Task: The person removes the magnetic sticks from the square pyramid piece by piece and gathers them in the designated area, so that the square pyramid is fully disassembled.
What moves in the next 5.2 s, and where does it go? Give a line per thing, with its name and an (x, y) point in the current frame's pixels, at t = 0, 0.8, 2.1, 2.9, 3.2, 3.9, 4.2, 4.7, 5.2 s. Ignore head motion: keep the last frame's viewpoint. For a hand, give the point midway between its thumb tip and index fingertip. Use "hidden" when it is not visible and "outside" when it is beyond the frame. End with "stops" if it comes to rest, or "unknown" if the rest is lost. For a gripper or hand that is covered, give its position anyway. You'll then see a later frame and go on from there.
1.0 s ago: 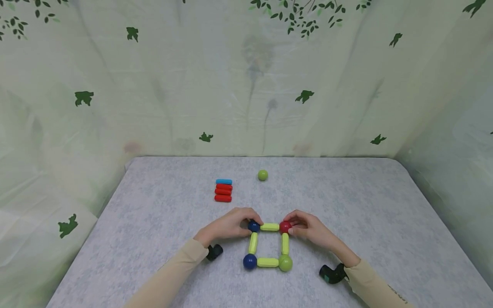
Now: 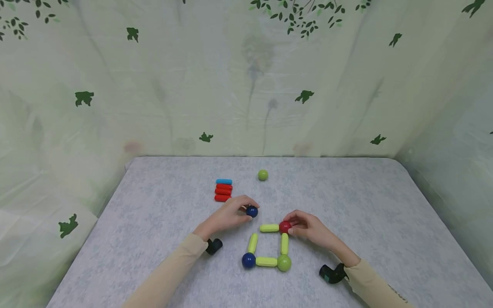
dark blue magnetic ball: (252, 211) (256, 189) (258, 182) stops
lime green magnetic stick: (253, 243) (253, 243) (253, 243) (253, 243) (253, 243) (251, 246) (250, 246) (248, 246) (241, 232)
left hand: (248, 213) (252, 189) (248, 183) (247, 218) (247, 233) (246, 250) (246, 253) (245, 254) (242, 237)

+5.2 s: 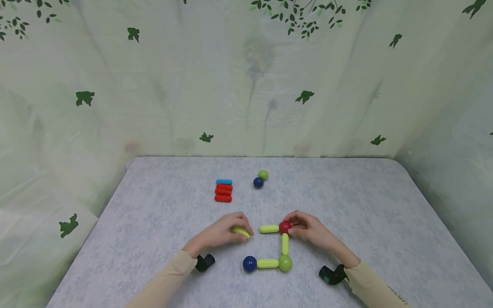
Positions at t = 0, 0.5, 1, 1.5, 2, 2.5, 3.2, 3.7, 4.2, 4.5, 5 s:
lime green magnetic stick: (241, 232) (227, 212) (224, 203) stops
lime green magnetic stick: (269, 228) (269, 228) (269, 228) (269, 228) (269, 228) (270, 229) (265, 221) (251, 212) (227, 207) (223, 207) (222, 208)
left hand: (243, 237) (227, 214) (223, 204) (223, 203) (245, 217) (263, 229) (260, 222) (245, 213) (220, 207) (215, 207) (215, 208)

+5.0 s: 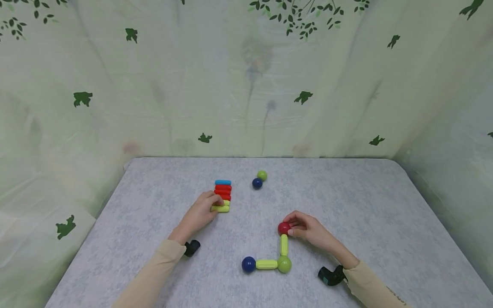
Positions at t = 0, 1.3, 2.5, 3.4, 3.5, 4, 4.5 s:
dark blue magnetic ball: (248, 264) (250, 264) (249, 202) (251, 177) stops
left hand: (214, 209) (247, 268) (246, 203) (247, 175) (248, 176) (248, 176) (240, 179)

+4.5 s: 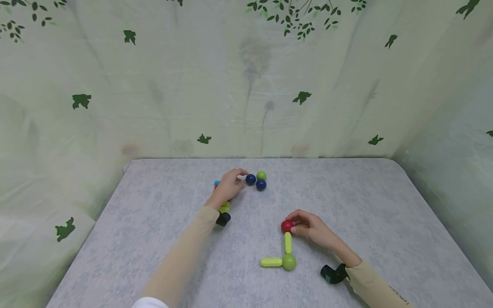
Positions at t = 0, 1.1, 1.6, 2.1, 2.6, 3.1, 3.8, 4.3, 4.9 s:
lime green magnetic stick: (271, 262) (271, 262) (271, 262) (269, 259) (268, 261) (250, 240) (220, 217) (219, 216) (215, 216)
lime green magnetic stick: (288, 243) (288, 243) (288, 243) (288, 243) (288, 243) (288, 243) (282, 240) (280, 238) (278, 237)
green magnetic ball: (289, 262) (289, 262) (289, 262) (289, 262) (289, 262) (289, 262) (273, 255) (269, 249) (264, 246)
left hand: (239, 179) (264, 259) (269, 263) (267, 261) (266, 262) (247, 240) (215, 217) (213, 216) (235, 225)

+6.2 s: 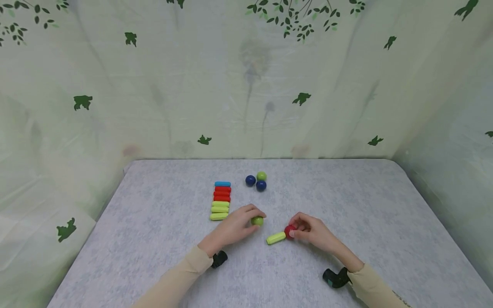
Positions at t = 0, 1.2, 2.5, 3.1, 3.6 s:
lime green magnetic stick: (276, 238) (276, 238) (274, 239) (240, 227) (222, 225)
green magnetic ball: (257, 220) (251, 189) stops
red magnetic ball: (290, 232) (290, 232) (288, 233) (288, 233) (283, 219)
left hand: (255, 222) (247, 190) (268, 239) (234, 228) (215, 226)
right hand: (282, 229) (283, 229) (281, 230) (281, 229) (276, 217)

